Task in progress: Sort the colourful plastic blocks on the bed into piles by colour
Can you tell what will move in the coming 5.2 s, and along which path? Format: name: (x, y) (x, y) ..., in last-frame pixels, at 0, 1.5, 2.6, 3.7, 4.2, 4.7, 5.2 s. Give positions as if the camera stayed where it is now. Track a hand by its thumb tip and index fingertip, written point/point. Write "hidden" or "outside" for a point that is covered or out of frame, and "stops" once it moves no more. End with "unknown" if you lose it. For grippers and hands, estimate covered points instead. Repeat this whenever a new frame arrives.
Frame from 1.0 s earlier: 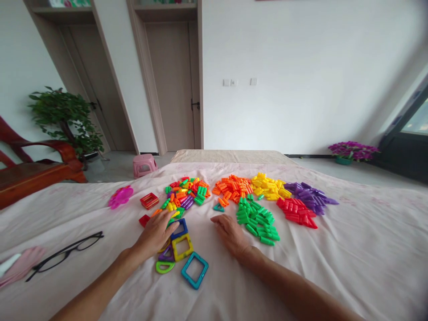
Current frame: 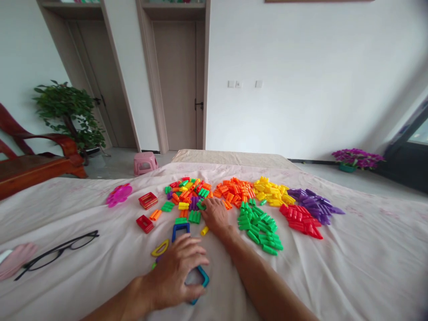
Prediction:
teal square tile: (197, 282) (148, 254) stops
green block: (195, 217) (193, 218) (244, 201) hidden hidden hidden hidden
orange block: hidden hidden hidden hidden (211, 194) (225, 182) hidden
left hand: (201, 280)/(207, 263) (143, 201)/(145, 197) (145, 204)/(146, 203) stops
right hand: (203, 210)/(203, 206) (198, 216)/(196, 206) (246, 205)/(243, 198) (220, 198)/(216, 191) (213, 196)/(212, 187) (229, 184)/(228, 177) (207, 187)/(207, 183)

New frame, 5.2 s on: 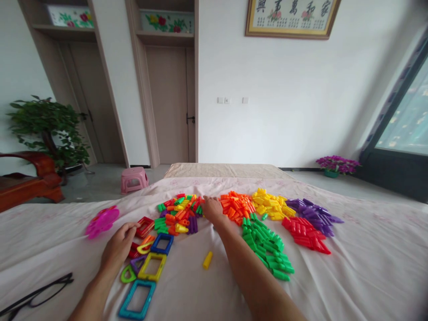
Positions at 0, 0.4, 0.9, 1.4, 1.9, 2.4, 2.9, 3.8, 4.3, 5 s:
orange block: (201, 202) (206, 199) (226, 195) hidden hidden hidden hidden hidden hidden hidden
green block: (199, 210) (199, 210) (199, 210) (199, 210) (199, 210) (199, 210) (212, 212) (270, 231) (267, 227) hidden
right hand: (204, 203)/(204, 199) (209, 201)/(208, 195) (226, 195)/(225, 188) unknown

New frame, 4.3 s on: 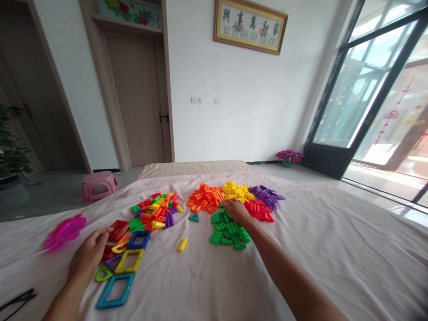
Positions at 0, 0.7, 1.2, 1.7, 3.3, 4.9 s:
purple block: (169, 219) (169, 219) (170, 214) (167, 214) (262, 191) hidden
purple block: hidden hidden hidden hidden (152, 228) (261, 190)
left hand: (106, 234)/(110, 231) (107, 233)/(111, 230) (107, 232)/(111, 230) (117, 225)/(119, 223) (149, 228)/(147, 225) (111, 227)/(111, 227)
right hand: (226, 205)/(226, 208) (222, 204)/(223, 209) (167, 221)/(174, 218) (170, 218)/(169, 213) (263, 193)/(261, 189) (260, 191)/(260, 189)

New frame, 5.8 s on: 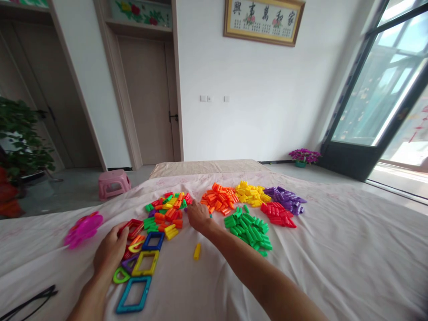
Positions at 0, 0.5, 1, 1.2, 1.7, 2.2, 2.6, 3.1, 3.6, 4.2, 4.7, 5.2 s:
single yellow block: (197, 251) (197, 251) (197, 251) (197, 251) (197, 251) (197, 251) (197, 251) (201, 240) (254, 195) hidden hidden hidden
small purple block: (187, 210) (256, 190) hidden hidden hidden hidden hidden hidden hidden hidden hidden hidden
single yellow block: (193, 211) (193, 211) (193, 211) (193, 211) (193, 207) (252, 191) hidden hidden hidden hidden hidden hidden
wide yellow block: (171, 232) (171, 232) (171, 232) (171, 232) (171, 232) (171, 232) (171, 232) (171, 232) (171, 232) (171, 232) (175, 239) (250, 191)
right hand: (189, 211)/(189, 212) (257, 188)/(258, 192) (234, 199)/(230, 197) (199, 214)/(198, 211) (198, 209)/(200, 210) (253, 190)/(254, 192) (214, 214)/(210, 215) (203, 244)/(203, 239) (253, 196)/(252, 194) (181, 235)/(177, 228) (176, 243)/(176, 236) (250, 194)/(248, 192)

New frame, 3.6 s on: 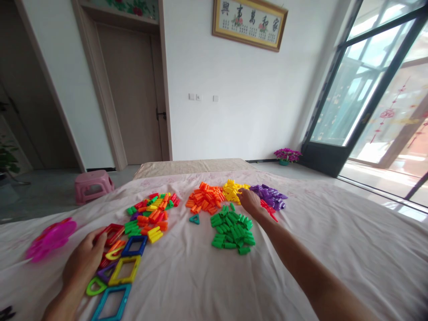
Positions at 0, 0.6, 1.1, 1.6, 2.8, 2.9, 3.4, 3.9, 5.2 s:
wide yellow block: (155, 235) (155, 235) (159, 241) (236, 190) hidden hidden hidden hidden hidden
orange block: hidden hidden (147, 231) (147, 231) (166, 228) (174, 221) (192, 199) hidden hidden
heap of mixed-colour blocks: (152, 212) (152, 212) (152, 212) (152, 212) (152, 212) (152, 212) (152, 212) (152, 212) (164, 215)
right hand: (238, 194)/(238, 192) (164, 236)/(161, 230) (159, 245)/(159, 238) (235, 192)/(234, 190) (167, 230)/(168, 229) (173, 223)/(173, 222) (196, 202)/(191, 195) (158, 226)/(151, 214) (181, 214)/(180, 206)

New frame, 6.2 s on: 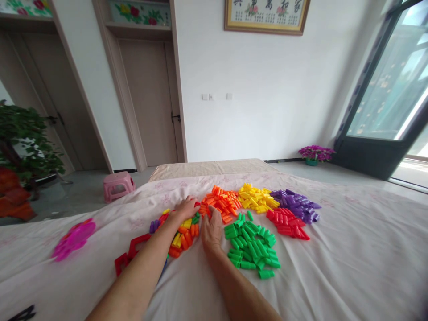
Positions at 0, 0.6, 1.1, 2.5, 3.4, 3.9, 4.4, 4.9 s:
small teal triangle piece: hidden (198, 221) (196, 222) hidden hidden (201, 248) stops
wide yellow block: hidden (195, 247) (195, 247) (198, 265) (196, 260) (222, 220) (263, 197) hidden
heap of mixed-colour blocks: (183, 232) (178, 241) (177, 242) (174, 249) stops
left hand: (202, 206)/(200, 204) (182, 209)/(179, 208) (182, 215)/(181, 215) (115, 253)/(122, 248) (113, 256)/(118, 253) stops
right hand: (208, 215)/(207, 207) (208, 217)/(204, 211) (206, 223)/(198, 221) (197, 269)/(194, 261) (200, 268)/(191, 258) (226, 224)/(223, 218) (262, 196)/(261, 193) (214, 243)/(204, 236)

